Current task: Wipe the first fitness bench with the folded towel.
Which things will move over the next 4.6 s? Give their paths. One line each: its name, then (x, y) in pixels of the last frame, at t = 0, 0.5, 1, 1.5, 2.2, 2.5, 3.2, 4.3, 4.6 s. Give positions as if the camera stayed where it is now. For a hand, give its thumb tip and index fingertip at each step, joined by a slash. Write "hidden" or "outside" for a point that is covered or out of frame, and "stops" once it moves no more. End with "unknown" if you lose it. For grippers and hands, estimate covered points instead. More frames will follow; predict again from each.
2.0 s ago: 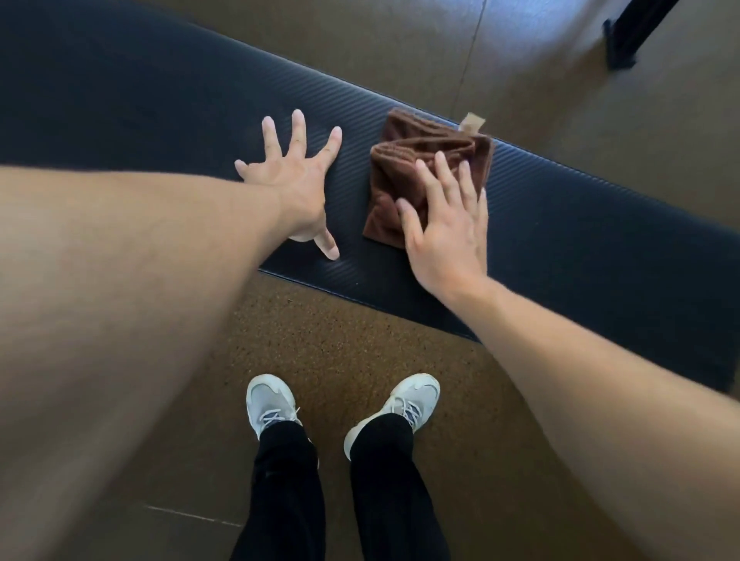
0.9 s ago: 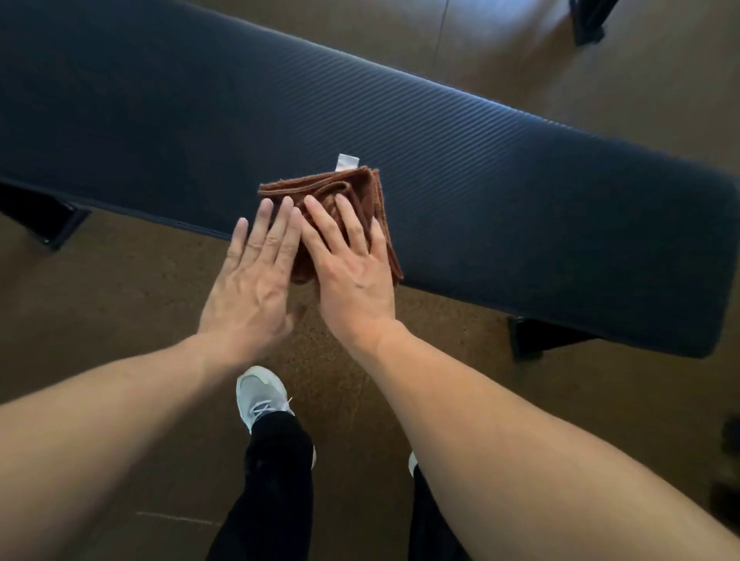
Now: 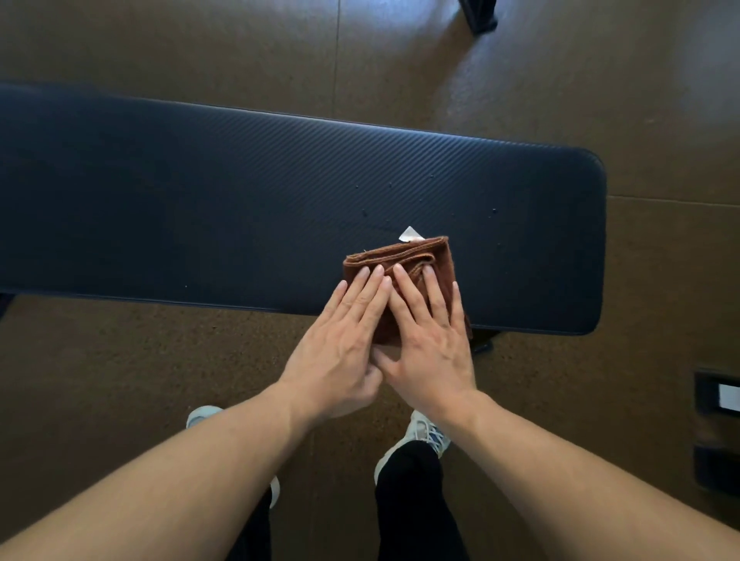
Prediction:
brown folded towel: (405, 286) (365, 188) (358, 211) (360, 161) (410, 267) (404, 284) (394, 300) (500, 373) (528, 361)
left hand: (380, 358)/(384, 279) (293, 209)/(222, 146) (289, 233)/(231, 155) (306, 243)/(217, 147) (307, 241)/(223, 151) (310, 279)/(264, 221) (313, 422)/(290, 399) (439, 366)/(421, 368) (447, 382)/(435, 367)
right hand: (371, 339)/(391, 274) (319, 181)/(335, 141) (316, 245)/(322, 201) (319, 164)/(325, 127) (371, 304)/(380, 253) (366, 333)/(378, 273) (375, 342)/(375, 299) (584, 327)/(551, 315) (618, 296)/(597, 305)

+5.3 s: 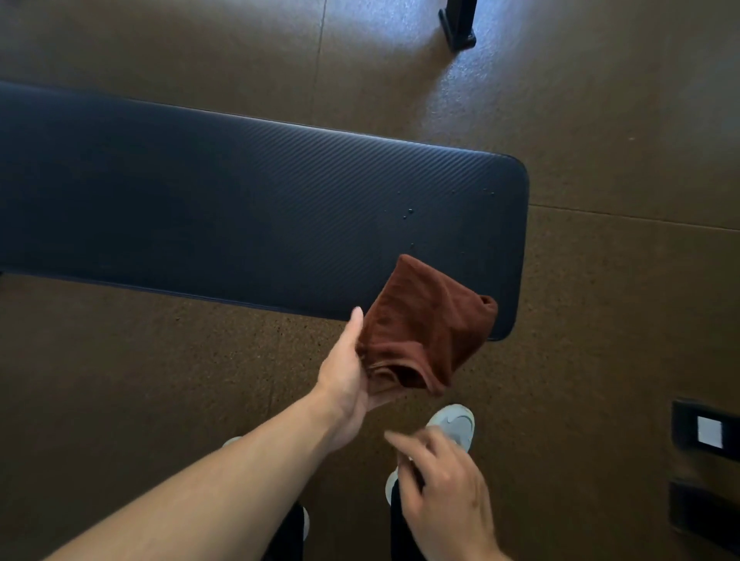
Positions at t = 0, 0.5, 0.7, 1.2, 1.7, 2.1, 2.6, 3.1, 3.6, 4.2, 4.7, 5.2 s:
brown folded towel: (424, 325) (415, 329) (410, 338) (423, 303) (417, 282) (411, 157) (418, 265) (444, 155) (444, 303) (500, 161) (514, 272) (521, 173)
left hand: (361, 310)/(396, 326) (375, 329)/(388, 330) (365, 333)/(379, 339) (350, 318)/(320, 296) (350, 269)/(342, 154) (362, 292)/(347, 159) (364, 294)/(352, 157) (363, 292)/(353, 158) (363, 294)/(360, 163) (467, 271)/(476, 140) (473, 273)/(497, 127) (471, 273)/(499, 126)
right hand: (397, 468)/(385, 433) (444, 293)/(464, 275) (442, 326)/(457, 322) (451, 269)/(464, 238) (377, 298)/(398, 237) (397, 125)/(409, 97) (380, 310)/(386, 258) (418, 140)/(434, 129) (396, 339)/(416, 291) (484, 163)/(512, 135) (502, 276)/(533, 260) (514, 171)/(529, 158)

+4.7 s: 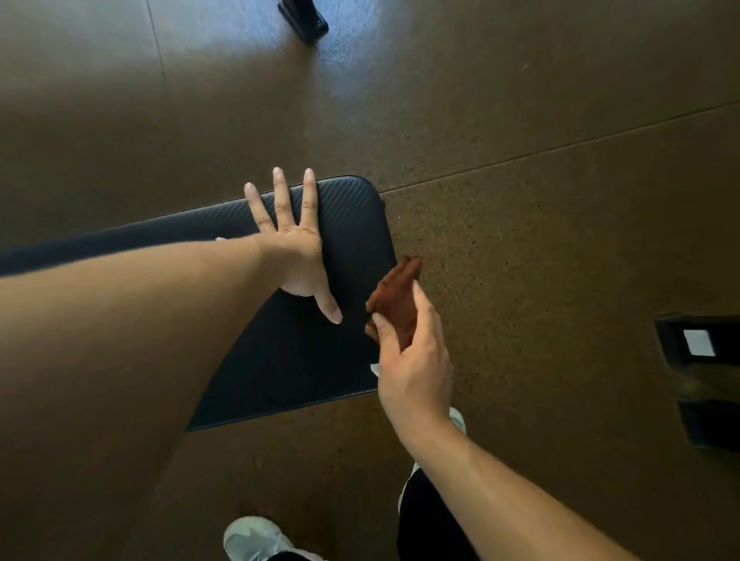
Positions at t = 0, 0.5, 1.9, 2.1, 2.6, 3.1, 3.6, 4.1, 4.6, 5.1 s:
brown folded towel: (395, 303) (367, 190) (8, 439) (39, 435) (97, 405) outside outside outside outside (194, 404)
left hand: (349, 324)/(306, 161) (347, 325)/(307, 159) (69, 514)/outside outside outside outside outside outside outside (90, 533)/(97, 473)
right hand: (380, 316)/(415, 279) (355, 194)/(373, 169) (55, 458)/outside (81, 463)/outside (128, 452)/(54, 422) (15, 478)/outside outside outside outside (241, 447)/(150, 447)

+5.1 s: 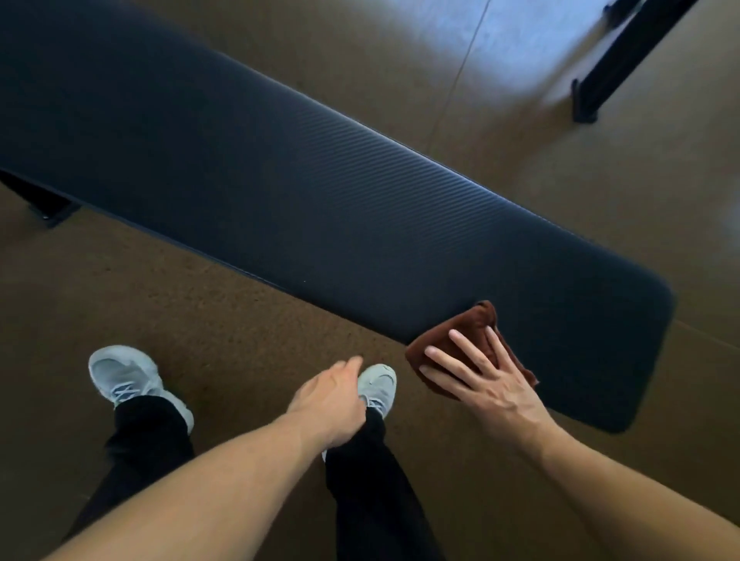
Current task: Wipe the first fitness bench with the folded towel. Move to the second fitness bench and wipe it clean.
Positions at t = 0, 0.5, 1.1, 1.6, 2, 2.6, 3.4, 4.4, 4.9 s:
brown folded towel: (465, 350) (593, 487) outside outside outside outside outside outside outside
left hand: (361, 394)/(359, 349) (504, 460)/(489, 409) outside outside outside outside outside outside outside
right hand: (471, 401)/(424, 360) outside/(590, 479) unknown

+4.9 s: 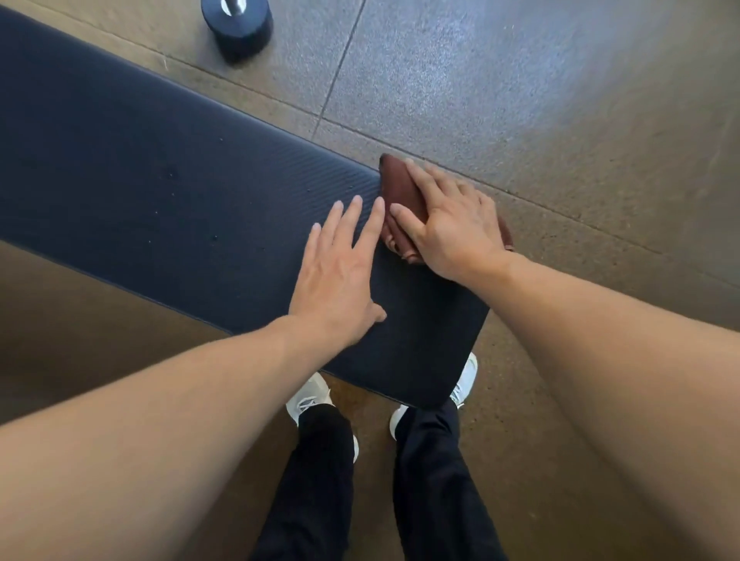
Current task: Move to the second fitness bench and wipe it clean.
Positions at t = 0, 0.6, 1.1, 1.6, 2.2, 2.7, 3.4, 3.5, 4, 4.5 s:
brown folded towel: (428, 214) (426, 269) (400, 316) (401, 289) (358, 231) (375, 257) (371, 318) (367, 319) (243, 275) (93, 234)
left hand: (384, 307)/(377, 195) (381, 256)/(388, 264) (327, 322)/(343, 315) (319, 347)/(288, 281) (299, 325)/(281, 212) (293, 324)/(284, 216) (297, 330)/(282, 216) (299, 329)/(284, 220) (86, 311)/(42, 246) (40, 339)/(5, 254)
right hand: (397, 206)/(411, 162) (404, 296)/(394, 257) (434, 252)/(421, 268) (348, 307)/(379, 247) (330, 207)/(339, 157) (341, 280)/(340, 233) (355, 373)/(348, 312) (350, 373)/(341, 313) (229, 326)/(213, 263) (105, 289)/(76, 232)

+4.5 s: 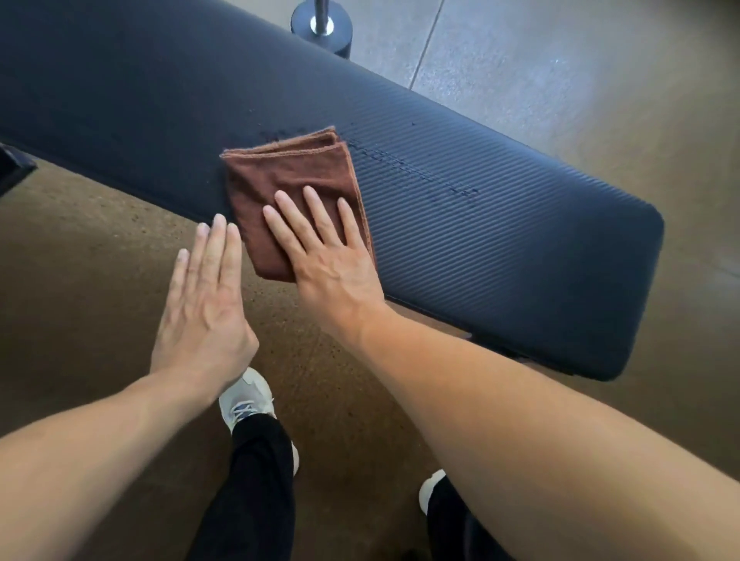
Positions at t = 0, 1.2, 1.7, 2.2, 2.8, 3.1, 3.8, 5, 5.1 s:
brown folded towel: (298, 206) (473, 276) (158, 156) (174, 151) (273, 182) (280, 176) (149, 132) (196, 155) (161, 141)
left hand: (227, 319)/(224, 221) (331, 308)/(331, 224) (107, 265)/outside (155, 252)/(80, 155) (221, 232)/(232, 176) (245, 188)/(256, 199) (30, 155)/(49, 126) (30, 121)/(41, 74) outside
right hand: (305, 262)/(277, 206) (465, 339)/(441, 282) (134, 204)/(96, 128) (161, 214)/(143, 149) (281, 269)/(254, 193) (279, 260)/(262, 204) (107, 181)/(120, 132) (146, 149)/(222, 127) (106, 136)/(191, 114)

